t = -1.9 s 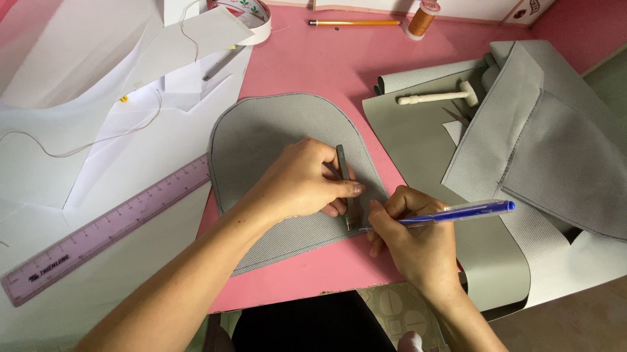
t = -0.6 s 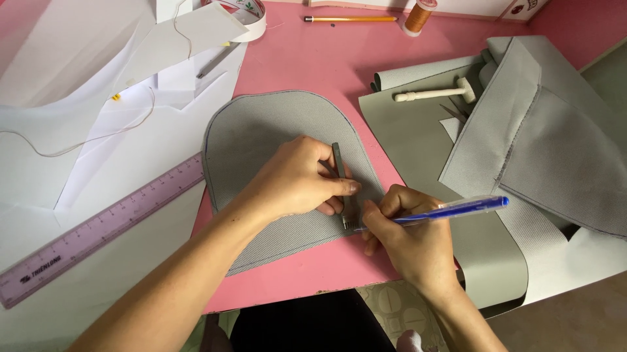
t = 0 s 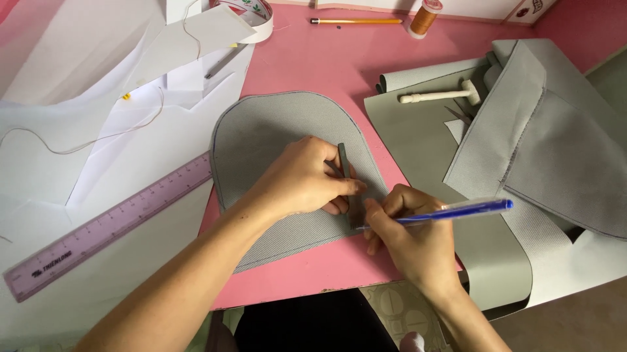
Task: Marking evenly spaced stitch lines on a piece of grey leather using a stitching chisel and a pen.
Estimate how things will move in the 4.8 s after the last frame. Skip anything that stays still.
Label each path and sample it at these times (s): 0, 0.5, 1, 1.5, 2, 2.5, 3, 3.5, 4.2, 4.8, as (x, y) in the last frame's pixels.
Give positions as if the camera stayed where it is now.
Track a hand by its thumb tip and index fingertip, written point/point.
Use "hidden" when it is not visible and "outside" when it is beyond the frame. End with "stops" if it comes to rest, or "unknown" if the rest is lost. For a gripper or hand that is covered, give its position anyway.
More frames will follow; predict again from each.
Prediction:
blue ballpoint pen: (438, 215) (434, 214) (437, 215) (432, 215) (430, 214) (454, 179) (451, 202) (447, 205) (438, 202) (436, 202)
metal stitching chisel: (349, 186) (347, 186) (346, 187) (347, 188) (348, 187) (339, 171) stops
left hand: (365, 189)/(349, 192) (358, 189)/(351, 183) (358, 189)/(351, 183) (356, 190)/(353, 184) (357, 190)/(353, 183) (349, 176)/(347, 170) stops
right hand: (367, 201)/(382, 232) (366, 207)/(375, 231) (368, 206)/(378, 229) (361, 210)/(372, 231) (362, 209)/(374, 229) (388, 152)/(403, 184) (375, 176)/(395, 204) (377, 184)/(386, 207) (369, 190)/(377, 212) (372, 195)/(376, 213)

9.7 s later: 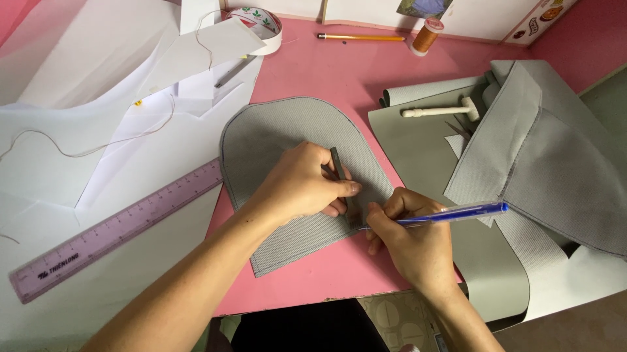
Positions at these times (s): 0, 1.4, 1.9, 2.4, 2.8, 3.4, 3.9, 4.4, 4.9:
blue ballpoint pen: (435, 217) (438, 219) (428, 218) (428, 216) (444, 212) (451, 217) (451, 219) (447, 230) (426, 218)
metal stitching chisel: (344, 188) (344, 188) (344, 188) (344, 189) (343, 187) (336, 192) stops
left hand: (362, 189)/(350, 188) (359, 189)/(349, 184) (357, 190)/(346, 184) (356, 191)/(346, 184) (356, 187)/(349, 183) (348, 193)/(342, 189) (343, 194)/(338, 190) (329, 192)/(333, 198) (346, 194)/(335, 195)
right hand: (370, 206)/(386, 234) (366, 207)/(375, 227) (355, 208)/(370, 230) (356, 209)/(371, 230) (377, 195)/(387, 217) (382, 181)/(390, 211) (380, 183)/(388, 213) (366, 203)/(396, 236) (361, 205)/(382, 234)

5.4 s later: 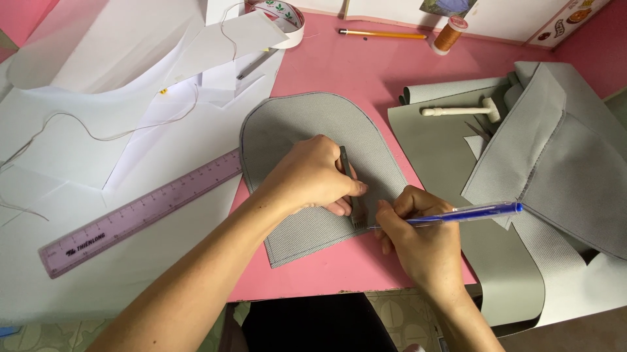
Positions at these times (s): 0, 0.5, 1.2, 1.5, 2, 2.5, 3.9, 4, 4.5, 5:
left hand: (364, 191)/(354, 192) (362, 190)/(352, 188) (362, 189)/(352, 187) (363, 189)/(350, 186) (366, 190)/(350, 186) (364, 189)/(350, 184) (364, 190)/(347, 186) stops
right hand: (380, 202)/(399, 232) (380, 206)/(383, 229) (383, 205)/(387, 226) (377, 207)/(385, 228) (376, 207)/(383, 231) (378, 207)/(386, 231) (374, 209)/(383, 231) (373, 207)/(384, 230) (376, 208)/(382, 230) (367, 208)/(382, 233)

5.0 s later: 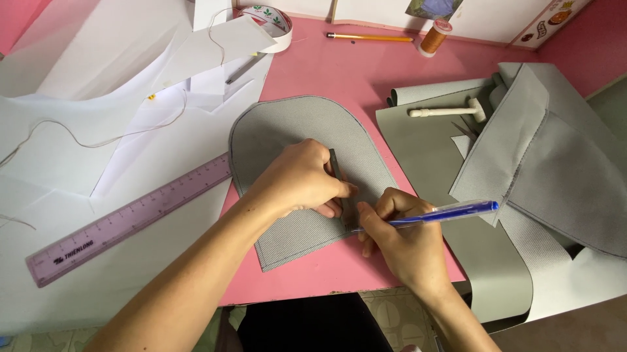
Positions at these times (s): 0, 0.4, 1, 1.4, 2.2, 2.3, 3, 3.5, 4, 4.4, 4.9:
blue ballpoint pen: (426, 217) (426, 216) (426, 217) (439, 220) (422, 218) (422, 219) (422, 219) (448, 216) (450, 213) (449, 216) (447, 219)
metal stitching chisel: (341, 190) (341, 189) (341, 190) (341, 189) (341, 190) (341, 191) (341, 192) (344, 184) (329, 193) stops
left hand: (349, 190)/(332, 187) (349, 191)/(331, 187) (350, 191)/(331, 185) (354, 190)/(342, 191) (349, 192)/(332, 185) (348, 191)/(332, 184) (350, 191)/(332, 184) (358, 179)/(350, 176) (345, 190)/(334, 191) stops
right hand: (356, 209)/(371, 234) (358, 212)/(369, 232) (359, 212)/(369, 232) (369, 199)/(390, 231) (346, 211)/(364, 235) (353, 212)/(366, 233) (357, 215)/(367, 236) (388, 182)/(396, 212) (391, 183)/(400, 212) (385, 187)/(399, 214) (382, 190)/(394, 217)

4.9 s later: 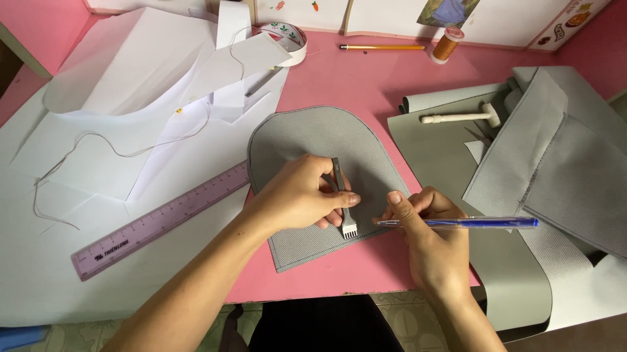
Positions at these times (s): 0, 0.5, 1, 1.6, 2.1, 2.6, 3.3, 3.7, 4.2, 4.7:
blue ballpoint pen: (457, 223) (445, 221) (433, 219) (429, 221) (432, 222) (426, 222) stops
right hand: (393, 195)/(404, 222) (362, 210)/(392, 228) (367, 212)/(389, 237) (366, 215)/(385, 241) (367, 210)/(387, 236) (360, 217)/(373, 241) (355, 217)/(373, 238) (360, 219)/(374, 238) (360, 219)/(371, 238) (355, 218)/(371, 239)

